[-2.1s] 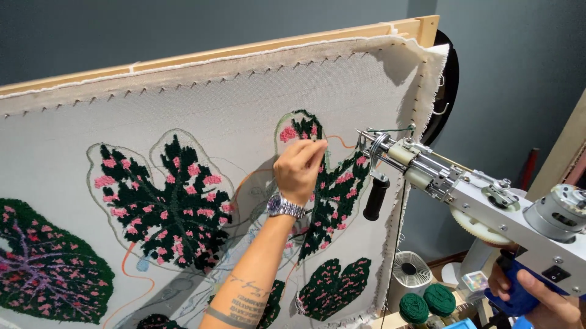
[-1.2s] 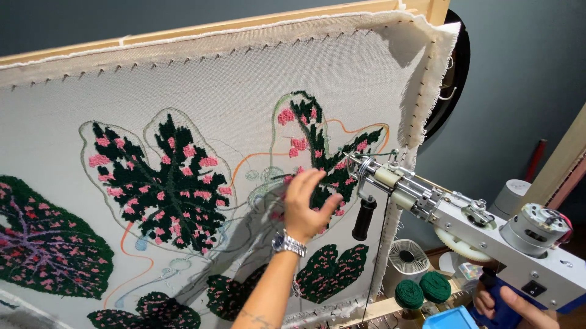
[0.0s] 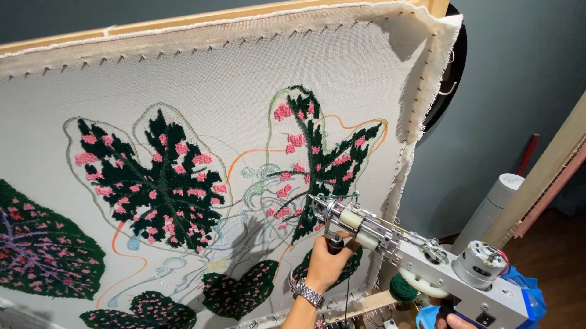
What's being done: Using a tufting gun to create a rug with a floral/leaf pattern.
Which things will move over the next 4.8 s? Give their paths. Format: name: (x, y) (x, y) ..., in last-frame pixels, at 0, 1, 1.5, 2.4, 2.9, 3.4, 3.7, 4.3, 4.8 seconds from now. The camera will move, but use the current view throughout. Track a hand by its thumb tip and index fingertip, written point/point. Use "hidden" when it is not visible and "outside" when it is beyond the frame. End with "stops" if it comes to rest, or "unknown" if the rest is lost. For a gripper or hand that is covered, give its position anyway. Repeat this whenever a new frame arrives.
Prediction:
silver and blue tufting gun: (435, 271) (438, 264) (441, 264) (430, 278) (421, 278) (400, 285) (402, 288) (394, 289) (388, 285)
left hand: (353, 247)/(349, 238) (356, 241)/(354, 240) (362, 245)/(357, 228) (358, 264)/(355, 255) (350, 262)/(347, 258) (332, 264)/(334, 262) (332, 267)/(326, 266) (325, 269)/(320, 261) (318, 268)/(316, 256)
right hand: (501, 317)/(477, 299) (463, 315)/(443, 298) (461, 313)/(452, 297) (454, 319)/(441, 301) (445, 317)/(432, 301) outside/(416, 308) outside/(423, 311) outside/(415, 310) (411, 326)/(404, 303)

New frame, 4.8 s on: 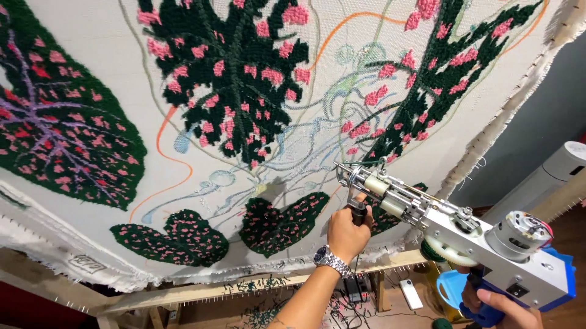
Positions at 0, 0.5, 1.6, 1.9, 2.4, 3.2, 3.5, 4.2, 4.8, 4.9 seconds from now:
silver and blue tufting gun: (461, 240) (471, 236) (461, 246) (461, 240) (465, 241) (462, 245) (458, 241) (451, 237) stops
left hand: (370, 208)/(367, 195) (385, 208)/(381, 193) (395, 206)/(391, 208) (394, 201)/(392, 202) (400, 203)/(395, 195) (393, 205)/(391, 201) (392, 203)/(390, 202) (384, 199)/(382, 199) stops
right hand: (483, 293)/(470, 266) (491, 298)/(472, 268) (460, 301)/(468, 276) (461, 293)/(464, 272) (464, 296)/(465, 274) (464, 301)/(463, 278) (461, 297)/(461, 275) (455, 294)/(452, 279) stops

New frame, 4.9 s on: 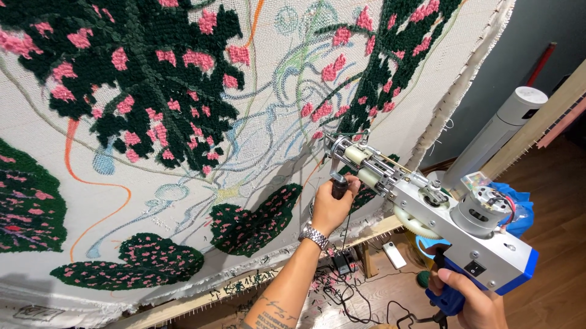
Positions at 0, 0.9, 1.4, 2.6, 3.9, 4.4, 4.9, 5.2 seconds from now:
silver and blue tufting gun: (430, 212) (417, 206) (391, 195) (397, 189) (438, 204) (430, 204) (409, 193) (383, 189)
left hand: (358, 184)/(356, 185) (347, 180)/(347, 180) (335, 165)/(332, 166) (335, 158)/(332, 153) (368, 179)/(365, 180) (366, 186)/(359, 185) (354, 175)/(351, 169) (336, 163)/(332, 159)
right hand: (445, 271)/(438, 253) (432, 264)/(428, 249) (392, 250)/(394, 249) (389, 240)/(377, 229) (452, 267)/(434, 249) (440, 264)/(424, 247) (417, 248)/(405, 236) (386, 243)/(388, 245)

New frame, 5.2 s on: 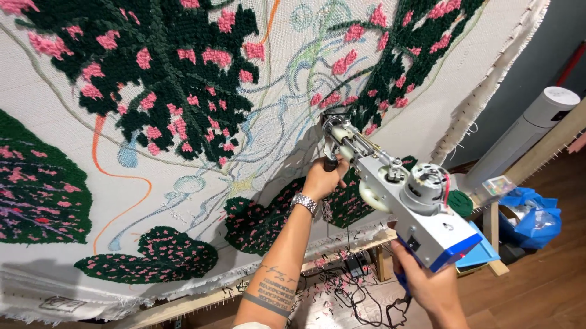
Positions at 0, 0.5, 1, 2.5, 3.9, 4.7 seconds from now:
silver and blue tufting gun: (396, 192) (391, 187) (398, 187) (433, 204) (414, 193) (452, 208)
left hand: (348, 163)/(345, 160) (344, 157)/(339, 156) (347, 154)/(346, 149) (376, 184)/(373, 185) (363, 167)/(362, 161) (384, 181)/(378, 181)
right hand: (397, 246)/(399, 249) (386, 239)/(384, 235) (396, 239)/(388, 230) (442, 262)/(440, 257) (415, 251)/(416, 245) (465, 271)/(453, 251)

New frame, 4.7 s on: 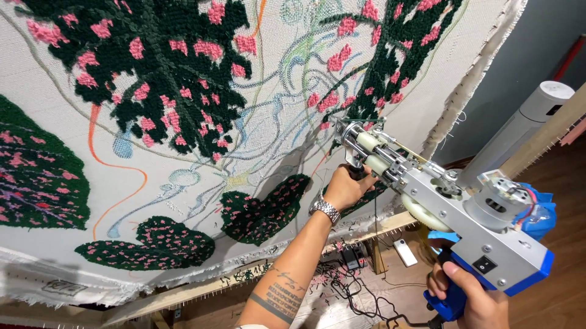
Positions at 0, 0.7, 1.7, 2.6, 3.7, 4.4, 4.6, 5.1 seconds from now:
silver and blue tufting gun: (440, 205) (424, 197) (397, 181) (455, 197) (411, 182) (406, 183) (415, 184) (454, 198)
left hand: (374, 178)/(369, 178) (368, 178)/(362, 177) (346, 154)/(344, 150) (383, 170)/(379, 175) (361, 164)/(357, 161) (356, 153)/(355, 157) (361, 158)/(361, 152) (384, 169)/(384, 171)
right hand: (450, 266)/(439, 247) (433, 255)/(432, 254) (397, 229)/(394, 223) (468, 264)/(454, 242) (415, 236)/(412, 231) (404, 234)/(398, 227) (415, 239)/(404, 225) (465, 263)/(455, 240)

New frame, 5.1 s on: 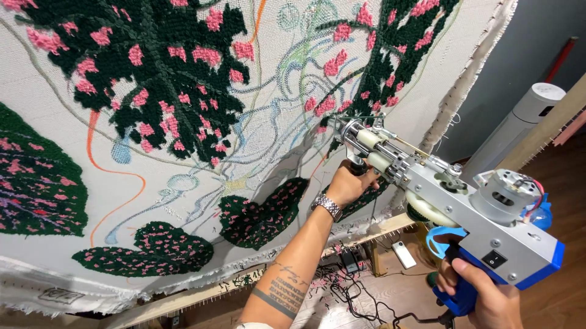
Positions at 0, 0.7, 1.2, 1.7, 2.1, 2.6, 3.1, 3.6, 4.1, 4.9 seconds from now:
silver and blue tufting gun: (446, 198) (425, 199) (398, 187) (392, 186) (393, 182) (423, 194) (474, 207) (428, 212) (343, 204) (288, 228)
left hand: (377, 171)/(377, 173) (368, 183)/(361, 184) (354, 170)/(350, 169) (351, 159)/(351, 158) (353, 153)/(349, 158) (369, 166)/(368, 160) (389, 162)/(389, 168) (357, 191)/(355, 198) (285, 203)/(285, 203) (248, 232)/(246, 230)
right hand: (458, 261)/(448, 239) (435, 256)/(430, 248) (400, 240)/(398, 234) (394, 235)/(391, 230) (396, 232)/(393, 226) (430, 252)/(428, 242) (483, 275)/(460, 245) (503, 299)/(452, 243) (388, 268)/(386, 261) (547, 5)/(517, 6)

